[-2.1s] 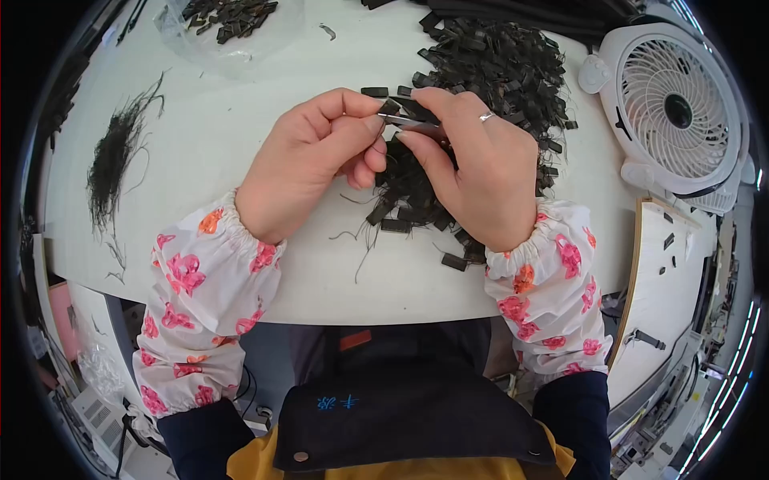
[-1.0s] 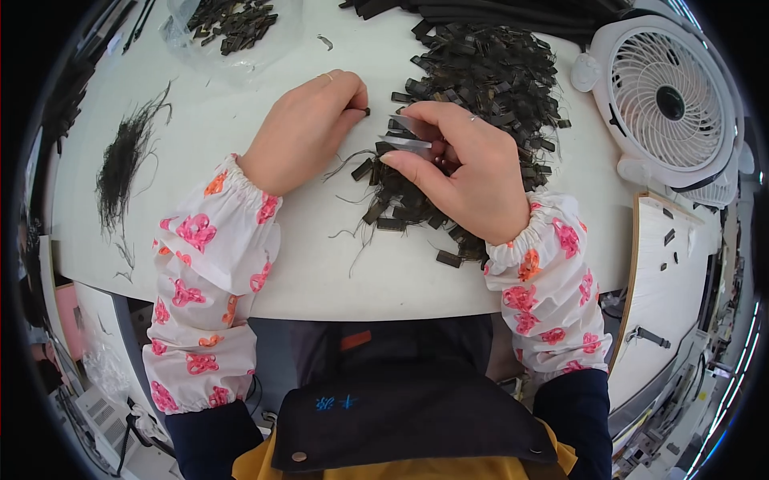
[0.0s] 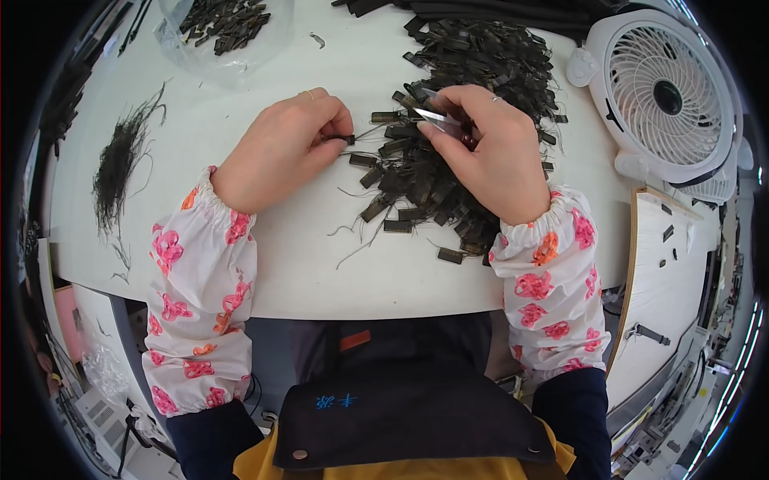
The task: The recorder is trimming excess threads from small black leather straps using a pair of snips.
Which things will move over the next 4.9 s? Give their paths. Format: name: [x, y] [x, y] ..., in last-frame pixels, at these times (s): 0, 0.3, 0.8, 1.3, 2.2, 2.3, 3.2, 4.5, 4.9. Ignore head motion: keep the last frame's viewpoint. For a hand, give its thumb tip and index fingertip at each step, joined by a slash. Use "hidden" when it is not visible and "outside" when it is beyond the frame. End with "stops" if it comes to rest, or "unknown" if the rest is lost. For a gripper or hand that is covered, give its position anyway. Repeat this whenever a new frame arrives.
metal thread snips: [447, 121] [423, 141] [445, 123] [440, 135] [427, 172] [436, 161] [433, 125] [405, 120] [460, 97]
small black leather strap: [384, 118] [384, 118] [379, 113] [387, 140] [368, 86] [370, 86] [391, 115] [389, 118] hidden
left hand: [333, 135]/[337, 125] [337, 130]/[346, 114] [364, 119]/[356, 107] [387, 154]/[394, 133] [357, 88]/[367, 92] [360, 89]/[369, 93] [376, 118]/[379, 122] [379, 124]/[382, 133] [251, 47]/[252, 38]
right hand: [429, 130]/[441, 110] [404, 141]/[401, 106] [420, 120]/[421, 92] [405, 143]/[415, 139] [408, 156]/[407, 134] [409, 152]/[414, 123] [424, 137]/[424, 105] [419, 128]/[413, 96] [426, 105]/[445, 70]

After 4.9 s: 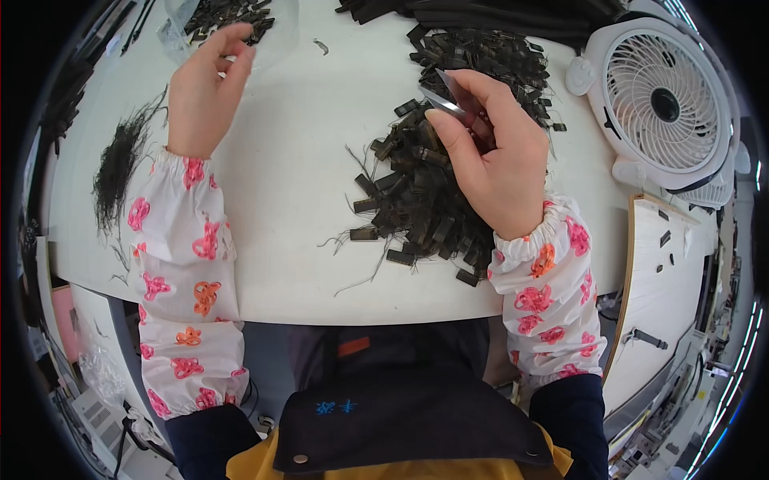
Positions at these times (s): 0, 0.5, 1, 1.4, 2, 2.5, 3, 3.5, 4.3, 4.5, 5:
metal thread snips: [463, 108] [456, 127] [442, 165] [430, 177] [445, 122] [417, 129] [441, 159] [418, 134] [451, 111] [442, 140] [430, 183]
small black leather strap: hidden [365, 154] [381, 168] [378, 123] [387, 112] [398, 123] [403, 147] [389, 121] hidden hidden hidden
small black leather strap: hidden hidden hidden hidden hidden hidden hidden hidden [356, 194] [364, 188] [385, 171]
left hand: [259, 52]/[260, 43] [354, 167]/[360, 150] [367, 170]/[375, 153] [366, 136]/[369, 127] [377, 115]/[380, 122] [387, 126]/[389, 129] [395, 151]/[401, 154] [380, 131]/[392, 137] [257, 51]/[261, 37] [359, 183]/[345, 176] [375, 165]/[377, 148]
right hand: [430, 115]/[449, 81] [427, 138]/[444, 109] [421, 167]/[421, 156] [415, 167]/[414, 155] [417, 137]/[443, 97] [419, 144]/[425, 119] [425, 153]/[419, 134] [417, 147]/[421, 114] [429, 119]/[442, 90] [411, 161]/[430, 117] [406, 179]/[401, 139]

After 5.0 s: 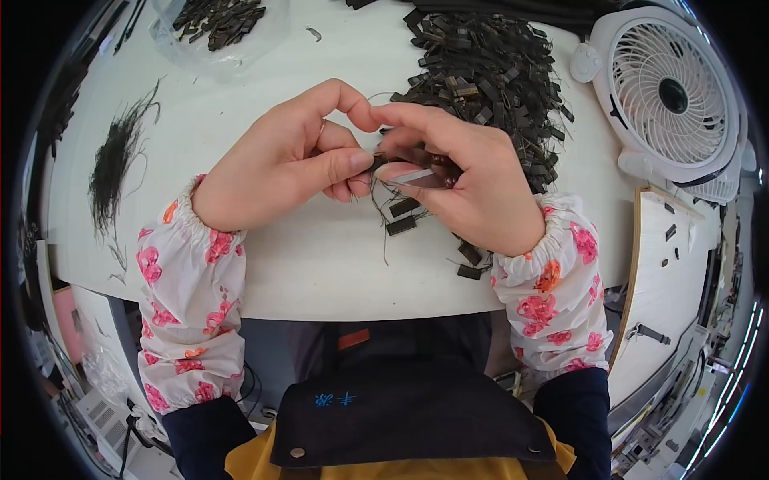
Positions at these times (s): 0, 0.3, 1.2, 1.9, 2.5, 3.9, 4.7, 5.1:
metal thread snips: [427, 173] [429, 167] [440, 158] [421, 182] [414, 118] [413, 117] [455, 110] [459, 135]
small black leather strap: [376, 162] [386, 155] [383, 159] [370, 92] [384, 105] [391, 109] hidden hidden
left hand: [366, 155]/[370, 136] [374, 151]/[367, 143] [359, 166]/[359, 163] [360, 101]/[367, 99] [372, 106]/[378, 110] [375, 114]/[394, 117] [329, 151]/[332, 134] [341, 158]/[352, 124]
right hand: [401, 170]/[394, 126] [396, 179]/[403, 157] [405, 171]/[399, 147] [405, 162]/[403, 147] [415, 122]/[414, 86] [413, 126]/[415, 93] [419, 122]/[445, 83] [441, 138]/[446, 118]

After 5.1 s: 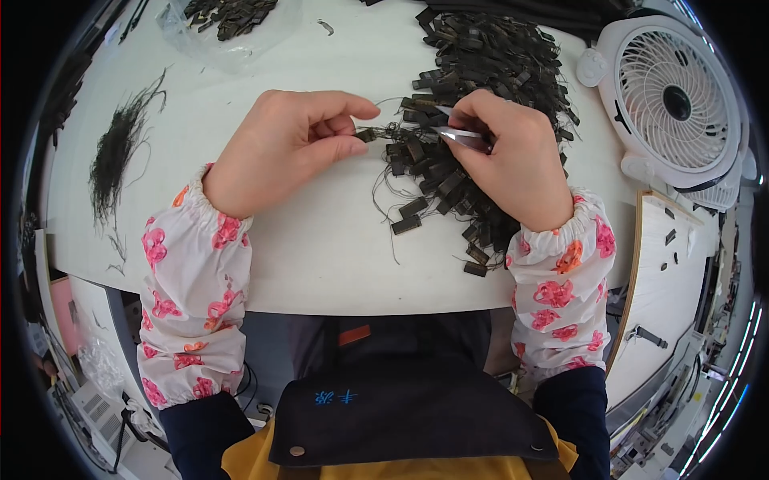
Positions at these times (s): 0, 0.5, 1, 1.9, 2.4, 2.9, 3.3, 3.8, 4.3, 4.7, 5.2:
metal thread snips: [469, 132] [457, 154] [419, 191] [419, 116] [449, 147] [430, 114] [418, 107] [474, 92] [461, 160] [430, 169] [449, 155]
small black leather strap: [365, 136] [372, 157] [384, 98] [399, 110] [408, 134] [390, 104] [398, 114] hidden hidden hidden hidden
small black leather strap: hidden hidden hidden hidden hidden hidden hidden [376, 152] [362, 142] [381, 154] [360, 149]
left hand: [352, 150]/[364, 117] [357, 165]/[366, 144] [373, 97]/[387, 98] [388, 111]/[396, 115] [397, 132]/[406, 146] [384, 115]/[402, 120] [388, 122]/[405, 129] [280, 51]/[290, 37] [346, 151]/[353, 133] [368, 156]/[369, 127] [347, 157]/[349, 149]
right hand: [451, 135]/[457, 115] [439, 155]/[434, 138] [418, 170]/[413, 156] [421, 129]/[430, 101] [425, 147]/[415, 119] [421, 126]/[434, 92] [421, 124]/[429, 101] [445, 97]/[468, 75] [421, 182]/[448, 150] [418, 169]/[414, 151] [452, 156]/[447, 142]

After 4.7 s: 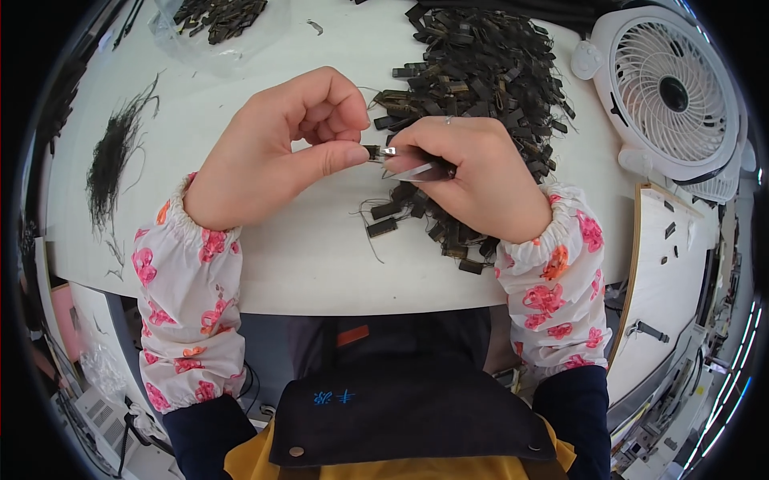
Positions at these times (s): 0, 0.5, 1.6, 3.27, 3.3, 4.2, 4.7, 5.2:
metal thread snips: [424, 167] [443, 152] [426, 169] [452, 145] [452, 145] [413, 110] [452, 103] [466, 139]
small black leather strap: [373, 152] [352, 148] [366, 106] [391, 138] [392, 138] [385, 109] hidden hidden
left hand: [360, 155]/[361, 126] [340, 156]/[342, 148] [355, 118]/[357, 112] [382, 135]/[387, 141] [382, 136]/[387, 142] [375, 114]/[389, 117] [254, 34]/[256, 21] [343, 161]/[362, 130]
right hand: [412, 166]/[408, 148] [446, 153]/[441, 139] [414, 164]/[417, 154] [418, 141]/[399, 116] [418, 142]/[398, 116] [407, 122]/[416, 95] [414, 109]/[444, 77] [442, 145]/[448, 129]

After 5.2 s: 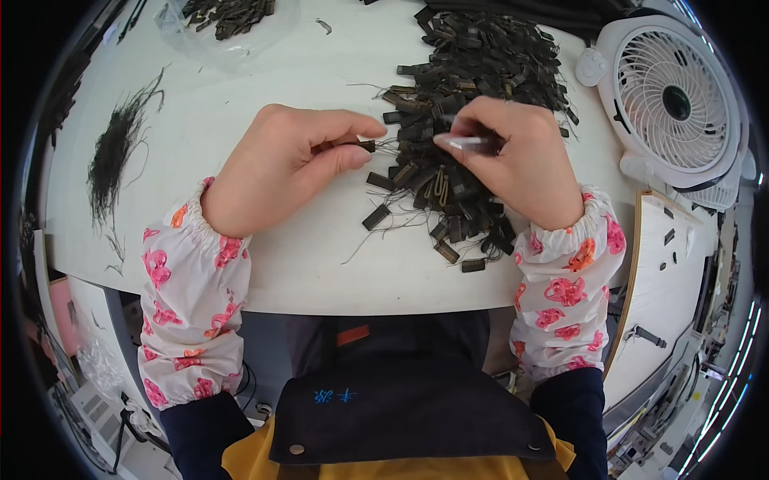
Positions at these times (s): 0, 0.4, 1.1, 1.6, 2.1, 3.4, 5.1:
metal thread snips: [471, 142] [448, 153] [413, 178] [433, 114] [431, 122] [458, 108] [439, 161]
small black leather strap: [364, 146] [371, 147] [392, 113] [389, 107] [400, 117] [390, 108] hidden
left hand: [350, 161]/[369, 130] [353, 152]/[365, 130] [376, 115]/[382, 115] [379, 104]/[381, 113] [386, 123]/[390, 129] [381, 116]/[393, 120] [364, 144]/[373, 126]
right hand: [447, 147]/[454, 132] [425, 157]/[420, 143] [416, 164]/[406, 151] [424, 126]/[435, 83] [428, 135]/[419, 95] [422, 120]/[435, 92] [408, 174]/[407, 156]

